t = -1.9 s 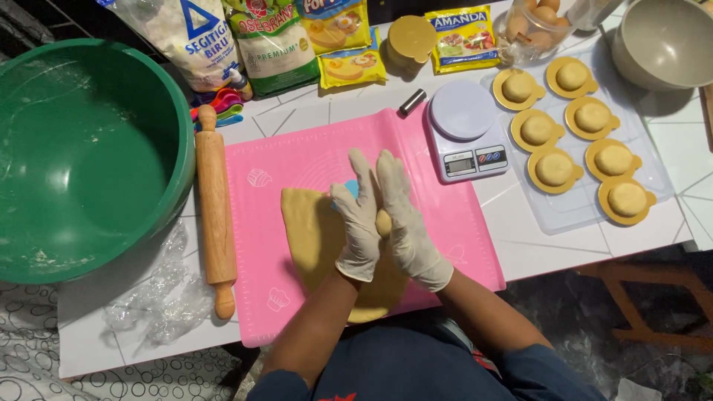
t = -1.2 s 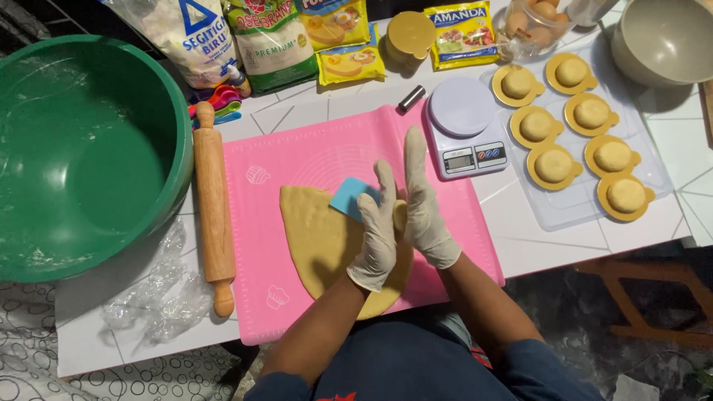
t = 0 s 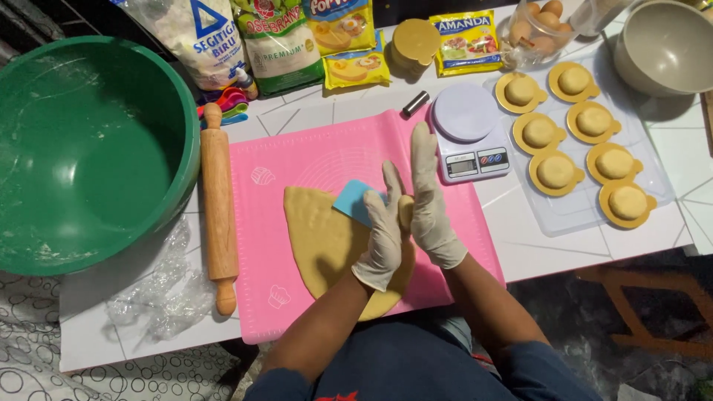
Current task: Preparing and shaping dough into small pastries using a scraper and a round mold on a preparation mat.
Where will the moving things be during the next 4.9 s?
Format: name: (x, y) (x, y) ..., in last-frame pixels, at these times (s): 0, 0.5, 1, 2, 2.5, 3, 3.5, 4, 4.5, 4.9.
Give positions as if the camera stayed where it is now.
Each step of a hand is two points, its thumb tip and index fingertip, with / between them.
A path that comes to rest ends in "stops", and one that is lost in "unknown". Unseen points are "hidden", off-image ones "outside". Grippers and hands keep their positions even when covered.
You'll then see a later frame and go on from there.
small dough ball: (405, 211) (403, 217) (391, 223) (405, 218) (391, 223) (395, 220) (405, 220) (397, 224) (391, 224) (404, 226)
left hand: (364, 196)/(385, 161) (371, 204)/(393, 167) (361, 188)/(378, 162) (371, 196)/(389, 164) (340, 180)/(371, 155) (369, 180)/(384, 156) (365, 196)/(390, 169) (354, 187)/(383, 164) (350, 178)/(382, 159) (367, 207)/(393, 187)
right hand: (416, 185)/(408, 132) (413, 194)/(405, 144) (388, 208)/(387, 151) (398, 212)/(399, 146) (401, 230)/(389, 159) (395, 207)/(394, 152) (398, 206)/(408, 141) (392, 215)/(390, 161) (397, 225)/(383, 159) (403, 225)/(396, 156)

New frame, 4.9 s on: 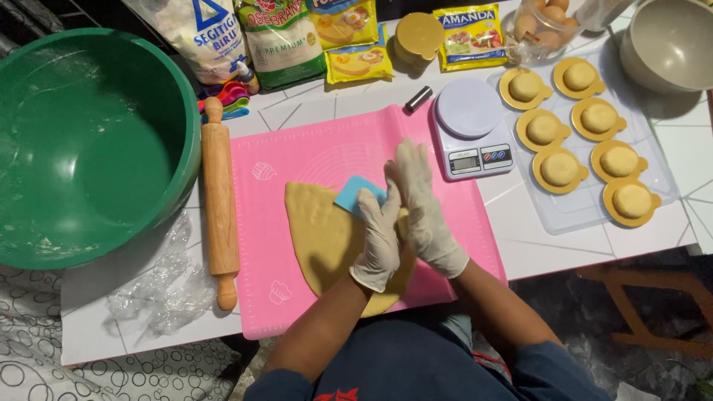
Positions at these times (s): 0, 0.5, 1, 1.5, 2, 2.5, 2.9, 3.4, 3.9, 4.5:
small dough ball: (403, 223) (389, 224) (394, 223) (400, 221) (399, 224) (385, 226) (396, 220) (394, 225) stops
left hand: (366, 204)/(393, 184) (361, 181)/(398, 165) (335, 179)/(370, 156) (345, 177)/(387, 157) (359, 170)/(376, 157) (363, 188)/(389, 171) (346, 181)/(381, 161) (343, 184)/(371, 165) (360, 185)/(380, 159) (352, 192)/(377, 162)
right hand: (403, 222)/(396, 153) (390, 223)/(378, 162) (379, 238)/(379, 161) (389, 217)/(395, 150) (395, 230)/(386, 157) (393, 236)/(376, 159) (384, 209)/(384, 151) (380, 227)/(389, 158) (396, 243)/(399, 152) (405, 235)/(394, 157)

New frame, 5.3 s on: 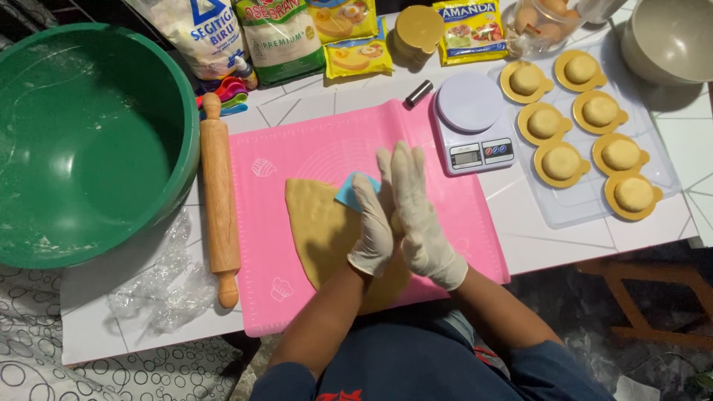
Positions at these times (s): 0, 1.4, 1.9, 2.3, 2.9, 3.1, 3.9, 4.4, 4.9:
small dough ball: (396, 223) (405, 212) (409, 217) (403, 216) (403, 217) (410, 217) (400, 216) (402, 213) (406, 206)
left hand: (354, 181)/(382, 155) (363, 192)/(389, 169) (370, 198)/(395, 178) (359, 189)/(391, 168) (361, 185)/(392, 157) (367, 193)/(394, 173) (387, 179)/(379, 143) (367, 184)/(375, 138) (367, 192)/(386, 153)
right hand: (402, 233)/(399, 149) (426, 202)/(418, 131) (409, 212)/(413, 140) (402, 210)/(410, 140) (416, 199)/(416, 136) (405, 205)/(410, 142) (434, 195)/(410, 133) (457, 192)/(401, 150) (425, 180)/(412, 123)

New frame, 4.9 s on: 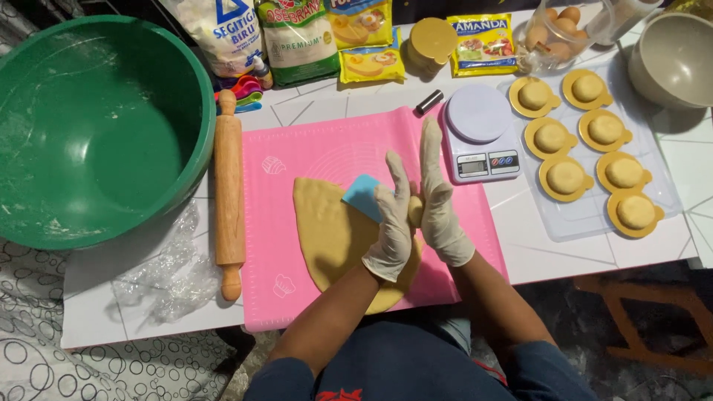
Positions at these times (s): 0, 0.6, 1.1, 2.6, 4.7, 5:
small dough ball: (416, 211) (413, 202) (408, 198) (405, 194) (403, 208) (401, 206)
left hand: (377, 195)/(397, 158) (382, 189)/(405, 168) (366, 180)/(391, 149) (359, 170)/(384, 145) (381, 165)/(396, 142) (375, 167)/(394, 141)
right hand: (438, 185)/(426, 130) (427, 179)/(426, 126) (433, 181)/(412, 126) (409, 171)/(418, 123) (408, 196)/(405, 137) (406, 190)/(404, 136)

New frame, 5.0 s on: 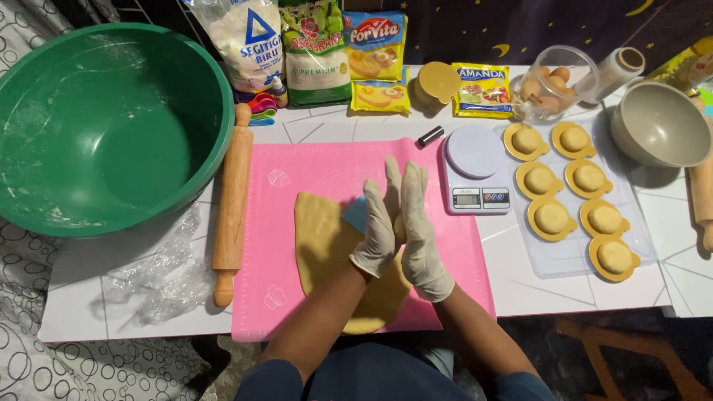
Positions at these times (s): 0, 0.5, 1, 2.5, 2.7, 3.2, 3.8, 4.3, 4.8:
small dough ball: (399, 228) (405, 227) (411, 234) (398, 235) (399, 236) (390, 230) (412, 222) (396, 234) (358, 235)
left hand: (376, 190)/(395, 168) (380, 199)/(406, 177) (373, 197)/(404, 182) (364, 192)/(404, 199) (371, 193)/(410, 193) (360, 188)/(389, 181) (358, 190)/(368, 177) (354, 195)/(401, 186) (327, 194)/(374, 183)
right hand: (407, 212)/(409, 163) (402, 216)/(418, 157) (393, 218)/(412, 171) (464, 246)/(437, 164) (464, 244)/(437, 163) (448, 222)/(418, 168) (436, 200)/(409, 183) (424, 200)/(419, 157) (455, 101)/(460, 90)

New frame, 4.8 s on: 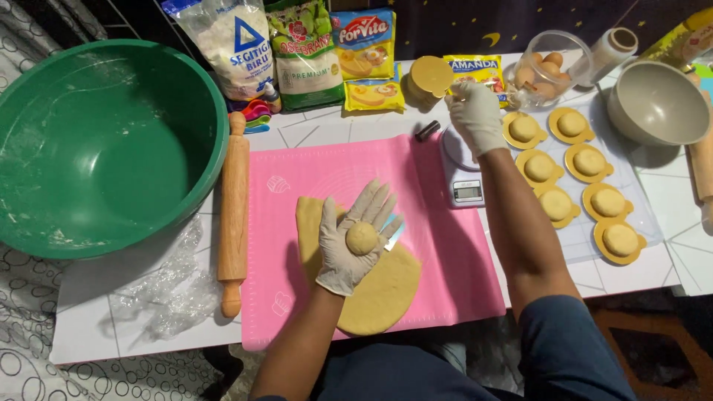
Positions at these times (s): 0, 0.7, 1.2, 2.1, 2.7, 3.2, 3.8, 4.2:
small dough ball: (361, 237) (357, 243) (354, 239) (379, 245) (401, 246) (462, 235) (461, 233) (456, 232)
round gold pastry base with tab: (432, 74) (436, 71) (435, 112) (456, 235) stops
left hand: (327, 198)/(374, 184) (324, 204)/(371, 191) (319, 202)/(368, 188) (341, 201)/(397, 189) (367, 201)/(385, 188) (396, 215)/(401, 192) (425, 241)/(426, 228) (448, 254)/(437, 227)
right hand: (450, 94)/(455, 83) (430, 83)/(452, 83) (455, 110)/(454, 106) (430, 242)/(427, 215) (384, 260)/(383, 214) (450, 247)/(447, 214) (462, 254)/(476, 203) (446, 251)/(452, 205)

